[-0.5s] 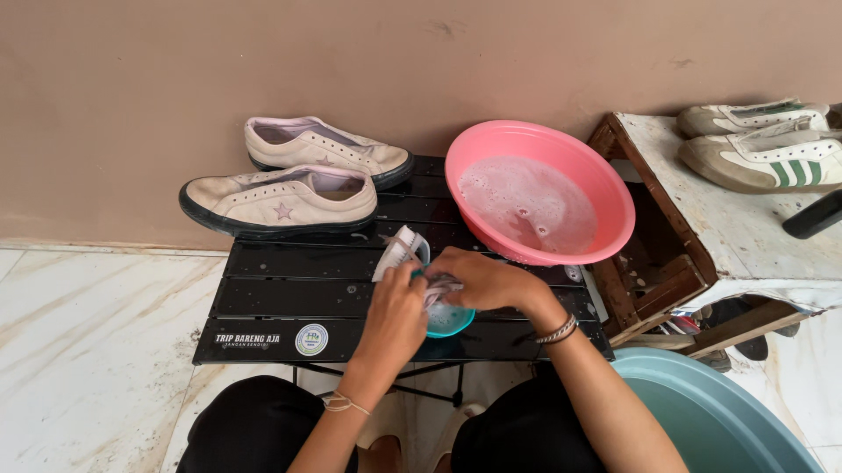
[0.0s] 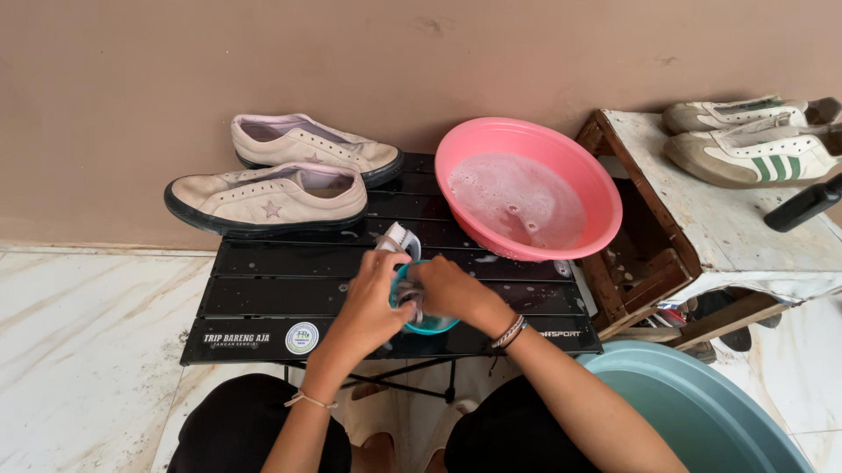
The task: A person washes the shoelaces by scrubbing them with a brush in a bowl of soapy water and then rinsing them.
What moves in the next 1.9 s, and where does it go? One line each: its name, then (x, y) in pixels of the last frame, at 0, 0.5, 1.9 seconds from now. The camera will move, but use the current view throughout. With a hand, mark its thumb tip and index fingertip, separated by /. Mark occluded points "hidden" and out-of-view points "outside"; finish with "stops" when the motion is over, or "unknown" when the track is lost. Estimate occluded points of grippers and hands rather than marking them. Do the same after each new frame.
bunch of pale shoelaces: (413, 294) (404, 239) (327, 230)
left hand: (412, 310)/(408, 262) (404, 243)/(403, 213) (351, 219)/(322, 220)
right hand: (420, 303)/(413, 290) (441, 256)/(401, 209) (361, 248)/(355, 241)

